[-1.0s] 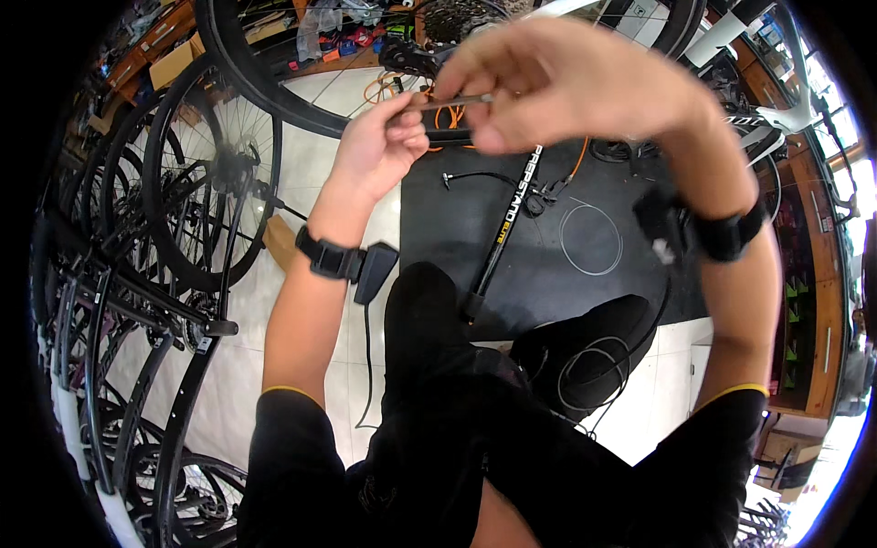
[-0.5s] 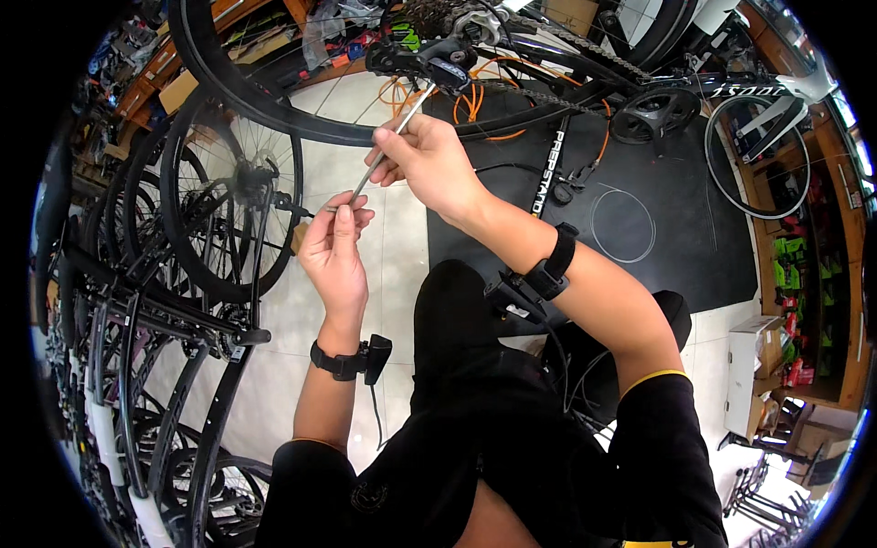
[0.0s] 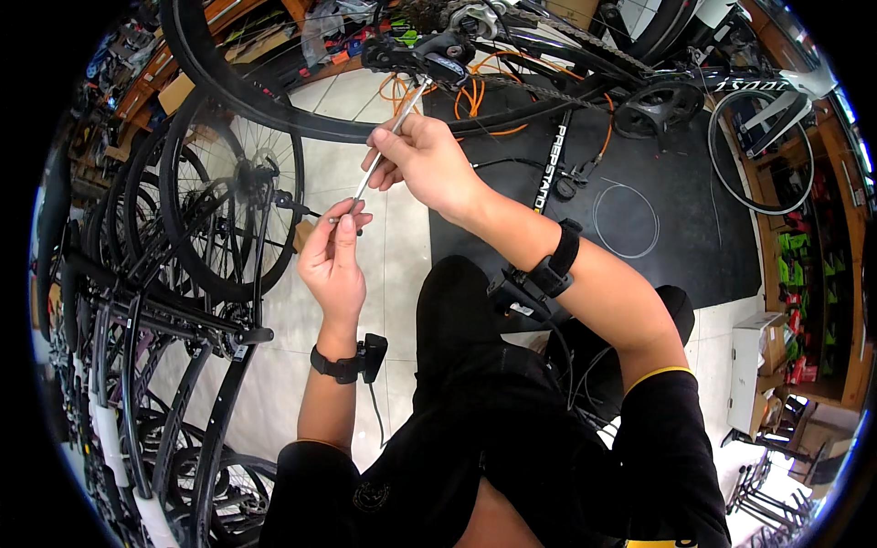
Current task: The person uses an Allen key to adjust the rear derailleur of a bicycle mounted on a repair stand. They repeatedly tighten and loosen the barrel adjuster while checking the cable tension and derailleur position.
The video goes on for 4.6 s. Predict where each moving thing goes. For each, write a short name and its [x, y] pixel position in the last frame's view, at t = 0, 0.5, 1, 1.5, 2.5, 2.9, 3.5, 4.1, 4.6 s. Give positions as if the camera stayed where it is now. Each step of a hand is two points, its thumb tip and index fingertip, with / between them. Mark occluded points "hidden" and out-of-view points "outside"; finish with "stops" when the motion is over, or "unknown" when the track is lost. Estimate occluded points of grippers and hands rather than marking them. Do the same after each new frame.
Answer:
left hand: [349, 217]/[352, 201] [367, 221]/[362, 196] [352, 216]/[356, 188] [309, 200]/[344, 179] [315, 199]/[342, 185] [334, 204]/[336, 191] [310, 200]/[336, 193] [341, 208]/[353, 192] [308, 201]/[348, 184]
right hand: [377, 132]/[372, 148] [399, 137]/[412, 141] [452, 103]/[471, 108] [457, 102]/[466, 101] [462, 104]/[468, 99] [461, 103]/[466, 96] [472, 103]/[467, 99] stops

